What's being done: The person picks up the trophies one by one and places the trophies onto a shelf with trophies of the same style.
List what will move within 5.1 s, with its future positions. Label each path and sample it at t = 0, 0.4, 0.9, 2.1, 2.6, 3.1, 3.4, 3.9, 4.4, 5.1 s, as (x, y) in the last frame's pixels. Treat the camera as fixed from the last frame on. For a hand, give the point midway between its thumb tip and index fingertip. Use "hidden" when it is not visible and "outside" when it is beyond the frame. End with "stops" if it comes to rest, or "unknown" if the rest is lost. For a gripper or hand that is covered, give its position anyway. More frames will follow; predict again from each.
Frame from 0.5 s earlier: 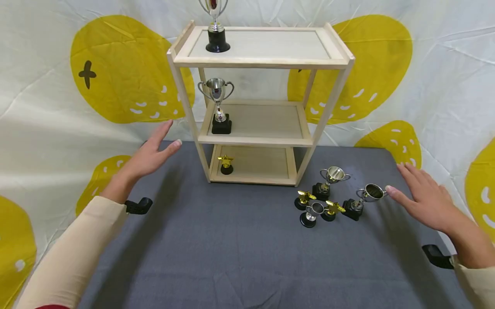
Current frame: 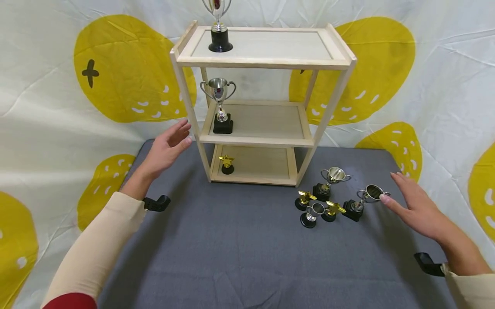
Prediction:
right hand: (394, 185) (384, 188) (382, 190) (376, 195) (377, 196) (378, 196) (380, 196) (380, 196) (381, 194) (385, 194)

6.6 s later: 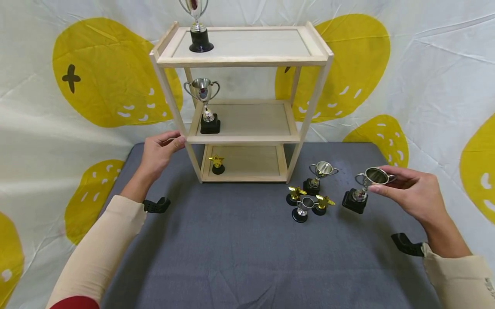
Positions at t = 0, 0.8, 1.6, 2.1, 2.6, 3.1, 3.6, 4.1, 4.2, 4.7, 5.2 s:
silver two-handled cup trophy with square black base: (366, 187) (361, 184) (350, 180) (345, 178) (338, 177) (332, 177) (326, 177) (320, 175) (319, 175) (315, 174) (311, 173)
right hand: (380, 181) (376, 178) (365, 173) (360, 171) (351, 170) (345, 170) (339, 170) (333, 167) (332, 167) (328, 166) (322, 165)

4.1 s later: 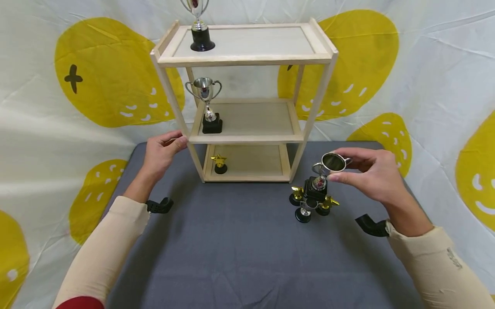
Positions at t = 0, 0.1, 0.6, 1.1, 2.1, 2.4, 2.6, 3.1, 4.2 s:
silver two-handled cup trophy with square black base: (324, 176) (323, 176) (319, 175) (314, 174) (308, 173) (305, 172) (303, 171) (300, 170) (291, 169)
right hand: (338, 168) (337, 167) (332, 167) (326, 166) (319, 165) (317, 164) (316, 163) (311, 161) (300, 160)

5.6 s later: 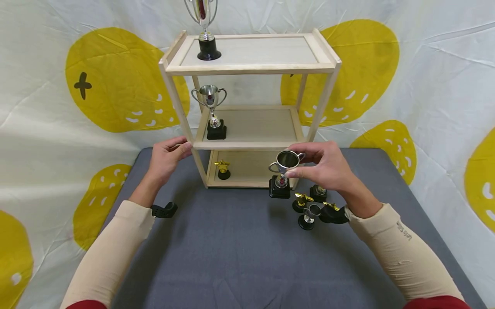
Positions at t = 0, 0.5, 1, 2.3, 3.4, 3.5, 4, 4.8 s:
silver two-handled cup trophy with square black base: (283, 173) (279, 174) (276, 174) (267, 174) (259, 174) (258, 174) (255, 175) (248, 174)
right hand: (292, 165) (289, 165) (285, 165) (273, 166) (265, 165) (264, 165) (261, 165) (253, 165)

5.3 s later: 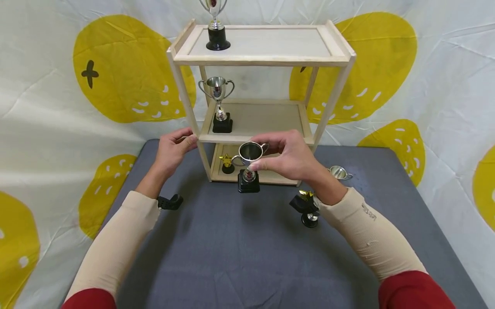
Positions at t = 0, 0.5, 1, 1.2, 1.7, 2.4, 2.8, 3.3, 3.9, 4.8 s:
silver two-handled cup trophy with square black base: (249, 167) (248, 164) (247, 159) (248, 158) (249, 153) (248, 147) (248, 142) (248, 139) (248, 136) (248, 128)
right hand: (255, 157) (253, 155) (252, 149) (252, 146) (253, 141) (253, 135) (252, 130) (253, 126) (253, 121) (254, 112)

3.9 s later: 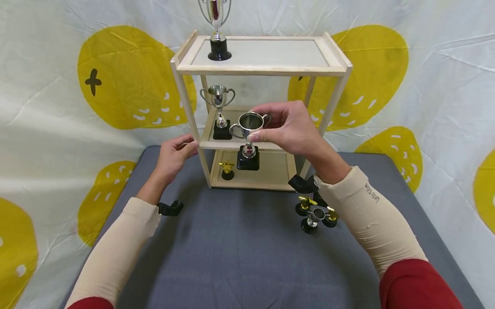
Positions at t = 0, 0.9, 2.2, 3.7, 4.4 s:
silver two-handled cup trophy with square black base: (249, 142) (249, 135) (251, 122) (252, 114) (252, 111)
right hand: (254, 128) (254, 119) (256, 104) (256, 95) (257, 92)

